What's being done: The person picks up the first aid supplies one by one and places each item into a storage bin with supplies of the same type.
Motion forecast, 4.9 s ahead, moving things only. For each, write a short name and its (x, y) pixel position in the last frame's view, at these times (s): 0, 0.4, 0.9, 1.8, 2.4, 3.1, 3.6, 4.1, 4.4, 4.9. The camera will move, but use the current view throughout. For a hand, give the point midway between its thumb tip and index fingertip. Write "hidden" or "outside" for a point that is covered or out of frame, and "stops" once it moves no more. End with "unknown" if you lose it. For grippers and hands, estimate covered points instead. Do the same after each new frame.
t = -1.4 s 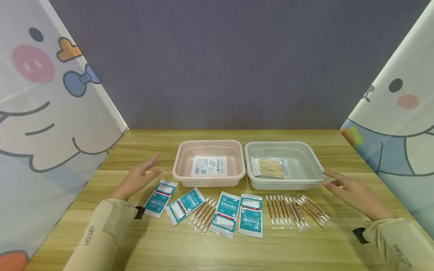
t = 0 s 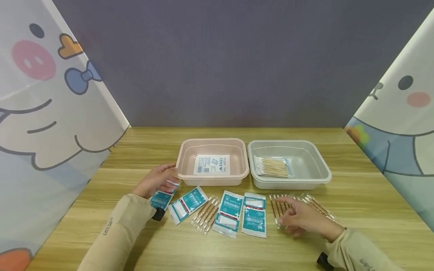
teal and white dressing packet: (254, 215) (254, 215) (254, 215) (254, 215) (254, 220) (259, 219) (258, 214) (251, 203) (246, 195) (235, 180)
right hand: (279, 215) (268, 217) (262, 214) (252, 210) (251, 214) (256, 220) (257, 209) (253, 197) (248, 190) (238, 171)

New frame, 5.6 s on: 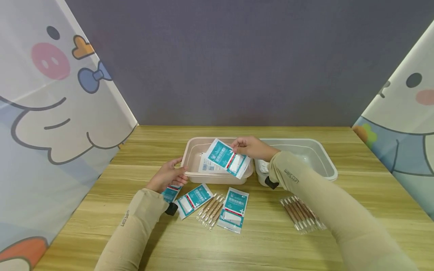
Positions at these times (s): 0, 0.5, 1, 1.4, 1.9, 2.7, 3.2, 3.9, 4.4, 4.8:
teal and white dressing packet: (227, 158) (223, 152) (221, 152) (221, 156) (222, 157) (225, 163) stops
right hand: (232, 151) (227, 145) (223, 144) (222, 148) (223, 148) (221, 153) (220, 168) (217, 204) (219, 215) (221, 220)

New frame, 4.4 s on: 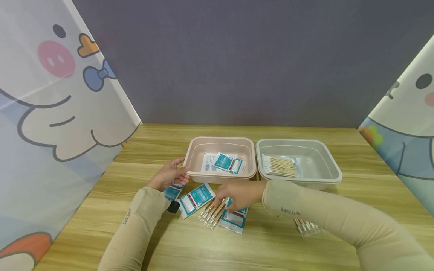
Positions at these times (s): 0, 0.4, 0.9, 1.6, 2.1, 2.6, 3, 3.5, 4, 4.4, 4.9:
teal and white dressing packet: (235, 211) (235, 211) (235, 211) (235, 211) (239, 214) (242, 215) (243, 213) (239, 215) (238, 209) (234, 197) (227, 183)
right hand: (221, 215) (222, 221) (227, 220) (227, 220) (229, 219) (231, 215) (231, 214) (232, 208) (232, 202) (230, 187) (224, 171)

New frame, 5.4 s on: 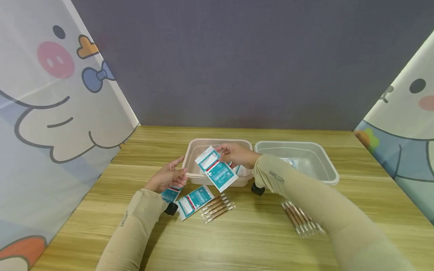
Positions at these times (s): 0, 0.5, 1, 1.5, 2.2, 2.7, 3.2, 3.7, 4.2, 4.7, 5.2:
teal and white dressing packet: (216, 169) (213, 154) (211, 146) (213, 152) (214, 160) (213, 169) stops
right hand: (215, 157) (212, 143) (210, 137) (209, 145) (207, 150) (211, 152) (210, 159) (201, 180) (192, 201) (188, 206) (189, 208)

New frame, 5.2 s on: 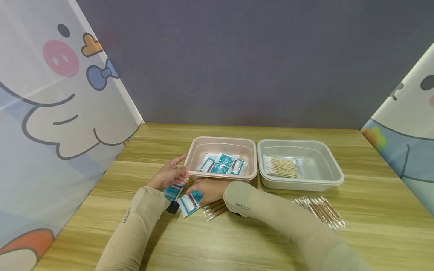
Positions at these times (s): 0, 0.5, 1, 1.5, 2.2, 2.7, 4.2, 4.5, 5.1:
teal and white dressing packet: (197, 199) (197, 200) (201, 208) (204, 214) (208, 216) (210, 211) (214, 161) (213, 152) (217, 142)
right hand: (191, 205) (190, 206) (191, 213) (192, 212) (199, 213) (205, 205) (214, 152) (214, 143) (218, 135)

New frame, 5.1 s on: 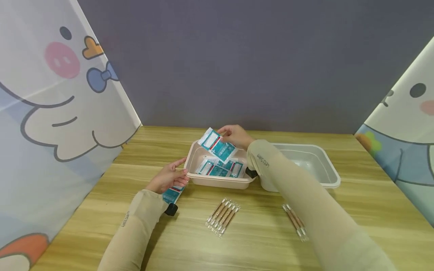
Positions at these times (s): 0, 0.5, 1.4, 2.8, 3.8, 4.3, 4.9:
teal and white dressing packet: (217, 145) (216, 147) (220, 158) (221, 168) stops
left hand: (184, 166) (183, 166) (184, 166) (184, 166) (185, 167) (180, 168) (166, 174)
right hand: (218, 138) (213, 141) (215, 152) (300, 153) (361, 167) (352, 179) (345, 179)

